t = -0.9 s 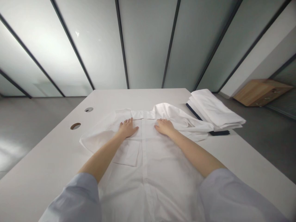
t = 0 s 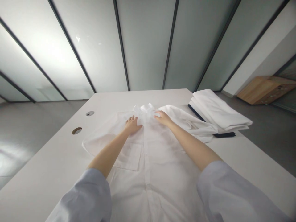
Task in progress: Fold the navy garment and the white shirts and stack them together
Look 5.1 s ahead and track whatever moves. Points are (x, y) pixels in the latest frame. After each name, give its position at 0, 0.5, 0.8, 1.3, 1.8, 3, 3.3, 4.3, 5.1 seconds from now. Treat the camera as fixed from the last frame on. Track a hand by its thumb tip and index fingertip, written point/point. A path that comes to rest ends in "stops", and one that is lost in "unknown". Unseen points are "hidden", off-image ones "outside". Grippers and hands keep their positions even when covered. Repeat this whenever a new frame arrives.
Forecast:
white long-sleeved shirt: (148, 155) (147, 153) (145, 145) (145, 144) (145, 141) (145, 140) (143, 139) (145, 137) (144, 136)
left hand: (141, 126)/(138, 118) (149, 132)/(142, 124) unknown
right hand: (154, 116)/(153, 112) (155, 129)/(157, 123) (154, 124)/(155, 119) (184, 116)/(187, 109) (191, 117)/(194, 116) (162, 127)/(161, 121) (165, 126)/(164, 121) (167, 124)/(166, 121) (167, 124)/(166, 120)

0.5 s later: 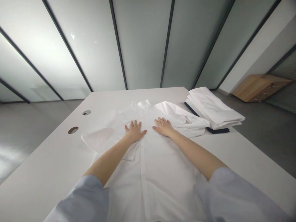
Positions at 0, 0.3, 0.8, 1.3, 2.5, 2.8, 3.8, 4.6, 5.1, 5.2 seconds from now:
white long-sleeved shirt: (145, 150) (143, 143) (143, 142) (143, 140) (143, 138) (141, 137) (143, 135) (142, 134) (142, 137) (141, 140)
right hand: (153, 127)/(154, 121) (152, 123)/(152, 117) (180, 114)/(184, 107) (188, 114)/(191, 113) (160, 125)/(159, 119) (162, 124)/(161, 119) (165, 122)/(163, 119) (165, 122)/(163, 118) (165, 127)/(164, 122) (166, 128)/(166, 125)

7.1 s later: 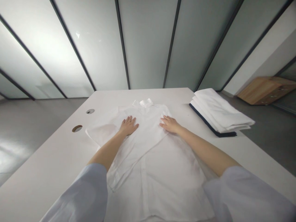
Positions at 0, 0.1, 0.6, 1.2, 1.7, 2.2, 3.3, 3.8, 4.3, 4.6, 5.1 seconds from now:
left hand: (137, 125)/(135, 119) (137, 125)/(135, 118) (134, 128)/(132, 122) (132, 130)/(131, 125) (130, 129)/(129, 128) (130, 129)/(128, 134) (142, 101)/(140, 107) (140, 128)/(137, 117) (131, 129)/(126, 117) (129, 128)/(127, 123) (123, 129)/(129, 123)
right hand: (160, 124)/(160, 119) (159, 127)/(160, 121) (160, 128)/(162, 119) (162, 129)/(162, 122) (162, 129)/(162, 122) (162, 129)/(161, 122) (145, 124)/(144, 114) (179, 125)/(180, 124) (187, 144)/(178, 134) (186, 140)/(180, 138) (194, 129)/(187, 129)

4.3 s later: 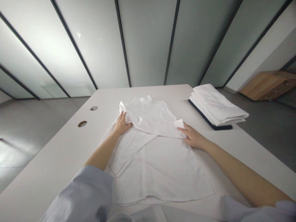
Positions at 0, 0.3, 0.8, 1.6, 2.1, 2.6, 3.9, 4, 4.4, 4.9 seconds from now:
white long-sleeved shirt: (146, 138) (146, 138) (146, 139) (146, 139) (146, 139) (145, 139) (145, 142) (146, 144) (149, 149) (150, 152)
left hand: (132, 124)/(127, 113) (130, 123)/(128, 119) (125, 124)/(130, 119) (111, 122)/(114, 117) (109, 114)/(111, 109) (112, 119)/(112, 119) (130, 115)/(129, 113) (131, 117)/(130, 114) (135, 124)/(129, 117) (140, 116)/(137, 112)
right hand: (185, 137)/(176, 128) (184, 133)/(178, 132) (191, 123)/(185, 123) (182, 148)/(175, 137) (179, 129)/(175, 124) (167, 128)/(167, 123) (160, 120)/(160, 115) (160, 121)/(161, 115) (163, 127)/(164, 119) (158, 115)/(159, 112)

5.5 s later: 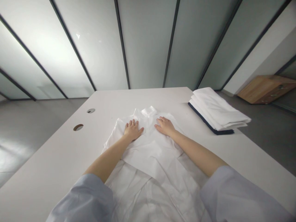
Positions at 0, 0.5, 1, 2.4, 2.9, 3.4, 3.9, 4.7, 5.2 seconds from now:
white long-sleeved shirt: (148, 162) (147, 161) (146, 160) (148, 164) (148, 164) (147, 163) (147, 151) (148, 131) (146, 122)
left hand: (143, 128)/(138, 122) (136, 116)/(134, 116) (135, 117)/(136, 115) (133, 121)/(130, 117) (139, 123)/(130, 118) (145, 131)/(140, 124) (145, 122)/(140, 116) (148, 128)/(141, 122) (144, 119)/(138, 115)
right hand: (155, 125)/(156, 120) (156, 114)/(156, 111) (157, 114)/(156, 114) (157, 119)/(157, 116) (153, 121)/(157, 115) (153, 120)/(157, 114) (149, 128)/(151, 120) (150, 119)/(152, 114) (150, 128)/(153, 121)

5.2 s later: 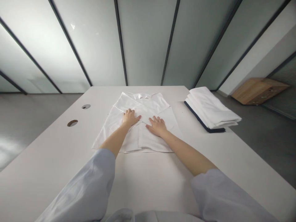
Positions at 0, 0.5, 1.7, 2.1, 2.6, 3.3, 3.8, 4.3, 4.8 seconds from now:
left hand: (140, 116)/(135, 112) (139, 130)/(135, 123) (134, 133)/(132, 126) (134, 133)/(132, 126) (134, 133)/(132, 126) (143, 143)/(139, 129) (145, 152)/(144, 132) (146, 145)/(148, 143) (136, 144)/(143, 141)
right hand: (146, 125)/(149, 118) (150, 123)/(153, 117) (155, 130)/(155, 123) (155, 130)/(155, 123) (155, 129)/(155, 123) (146, 140)/(145, 130) (146, 144)/(146, 130) (149, 133)/(150, 135) (154, 146)/(152, 139)

